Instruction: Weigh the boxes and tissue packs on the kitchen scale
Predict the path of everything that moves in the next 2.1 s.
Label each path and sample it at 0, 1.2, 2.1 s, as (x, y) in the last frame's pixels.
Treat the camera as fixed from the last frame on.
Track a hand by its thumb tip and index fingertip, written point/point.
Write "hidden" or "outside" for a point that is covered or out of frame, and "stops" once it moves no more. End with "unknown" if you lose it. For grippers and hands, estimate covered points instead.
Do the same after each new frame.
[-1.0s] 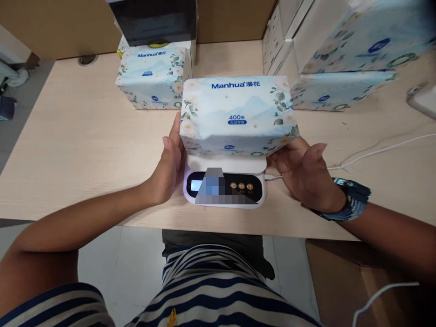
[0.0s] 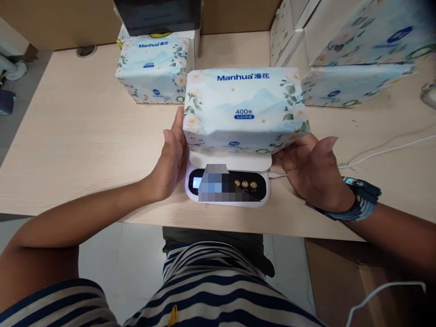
Manhua floral tissue pack: (244, 109) (247, 107) (397, 22)
left hand: (175, 117)/(188, 94) (140, 109)/(168, 78) unknown
right hand: (332, 132)/(268, 106) (335, 124)/(308, 91) unknown

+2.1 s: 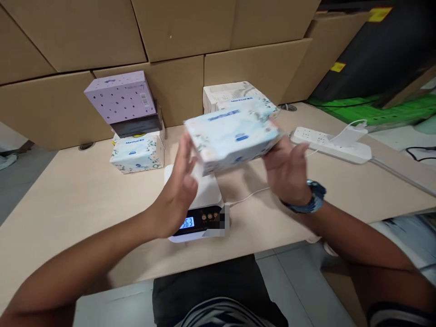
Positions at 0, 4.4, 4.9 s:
Manhua floral tissue pack: (233, 136) (249, 154) (249, 154)

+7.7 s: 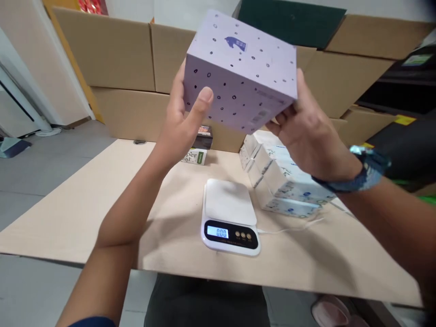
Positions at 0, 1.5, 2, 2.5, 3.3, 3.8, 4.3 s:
purple dotted box: (240, 71) (245, 187) (246, 187) (244, 187) (244, 187) stops
left hand: (206, 89)/(211, 56) (214, 218)/(219, 191) (214, 218)/(215, 186) (213, 216)/(214, 187) (215, 217)/(212, 183) (215, 216)/(213, 184) (208, 211)/(214, 181)

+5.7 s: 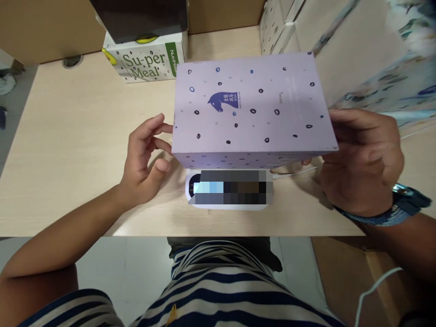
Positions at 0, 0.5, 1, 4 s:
purple dotted box: (251, 109) (325, 142) (407, 179) (367, 211)
dark BUJI snack box: (140, 18) (140, 18) (140, 18) (241, 123)

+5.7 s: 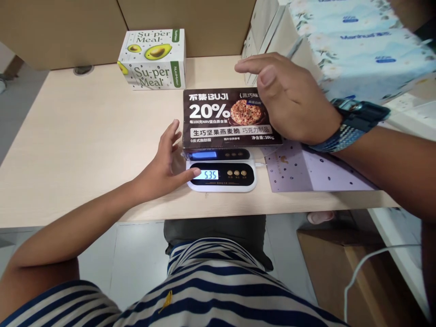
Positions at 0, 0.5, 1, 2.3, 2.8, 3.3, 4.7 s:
dark BUJI snack box: (230, 121) (230, 121) (230, 121) (229, 122) hidden (409, 139) (373, 147)
right hand: (259, 74)/(225, 74) (262, 66)/(231, 92) (258, 78)/(230, 86) (245, 71)/(233, 71) unknown

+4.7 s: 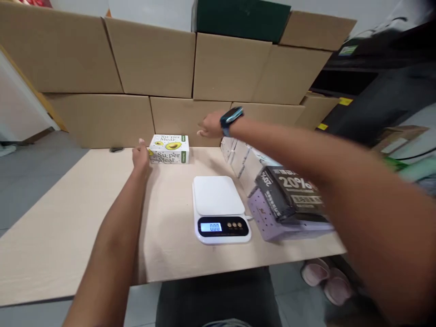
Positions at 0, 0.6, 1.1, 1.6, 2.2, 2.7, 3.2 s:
Super Meal avocado box: (169, 149) (180, 122) (216, 188) (225, 186) (226, 185) stops
left hand: (147, 133)/(147, 148) (162, 110)/(163, 117) (205, 191)/(193, 177) (192, 194)/(192, 181) (195, 192)/(196, 183) (189, 186)/(185, 181) (191, 186)/(189, 183)
right hand: (197, 135)/(201, 131) (190, 114)/(196, 107) (239, 198)/(229, 177) (236, 181)/(239, 174) (237, 184)/(240, 176) (239, 176)/(243, 165) (238, 177)/(240, 165)

